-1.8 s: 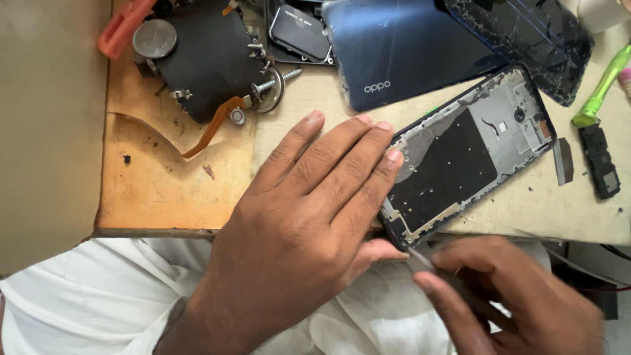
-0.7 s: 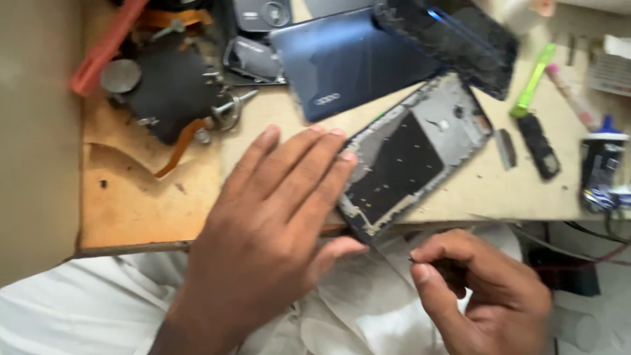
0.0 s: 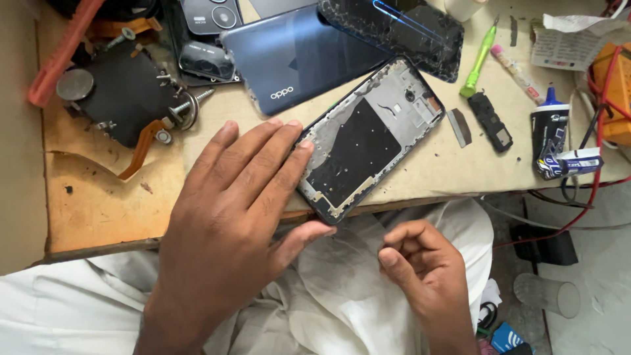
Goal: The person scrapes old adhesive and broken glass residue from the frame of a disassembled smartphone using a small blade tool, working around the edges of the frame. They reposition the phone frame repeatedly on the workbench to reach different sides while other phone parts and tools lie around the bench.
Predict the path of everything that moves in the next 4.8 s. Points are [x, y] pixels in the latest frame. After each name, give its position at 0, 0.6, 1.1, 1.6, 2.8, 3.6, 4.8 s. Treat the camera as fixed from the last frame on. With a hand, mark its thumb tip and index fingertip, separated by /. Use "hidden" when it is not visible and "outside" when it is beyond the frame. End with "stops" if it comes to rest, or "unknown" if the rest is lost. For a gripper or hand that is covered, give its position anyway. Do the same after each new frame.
right hand: [384, 253]/[384, 246] [405, 252]/[403, 244] [396, 255]/[394, 248] [403, 251]/[396, 248] [385, 268]/[381, 266] [384, 276]/[376, 276] unknown

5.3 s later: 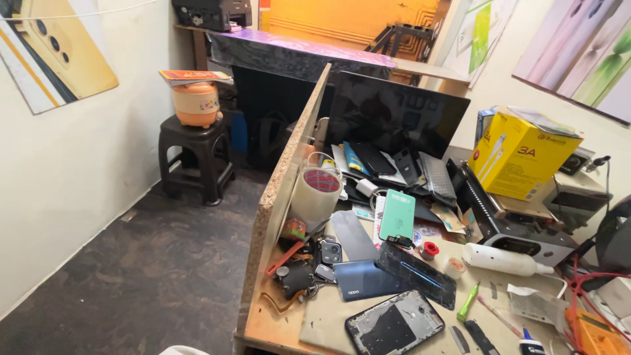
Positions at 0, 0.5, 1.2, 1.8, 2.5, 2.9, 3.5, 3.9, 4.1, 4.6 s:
small metal scraping tool (tweezers): hidden hidden outside [414, 342] [388, 329] [374, 332] [392, 330] [385, 328] [385, 327] [390, 329]

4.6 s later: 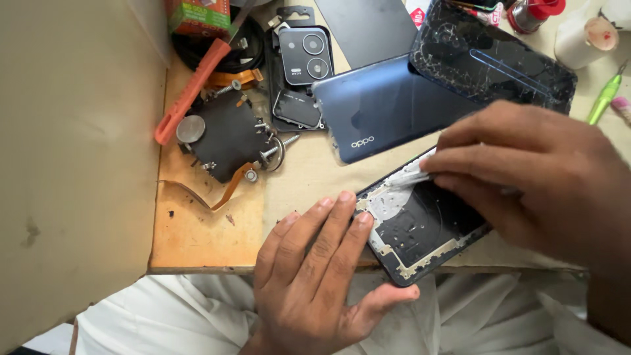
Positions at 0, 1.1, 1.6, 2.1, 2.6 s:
small metal scraping tool (tweezers): [422, 177] [411, 176] [411, 181] [410, 177] [403, 175]
right hand: [439, 182]/[433, 159] [432, 178]/[420, 165] [423, 194]/[426, 173] [418, 188]/[427, 173] [413, 185]/[423, 173]

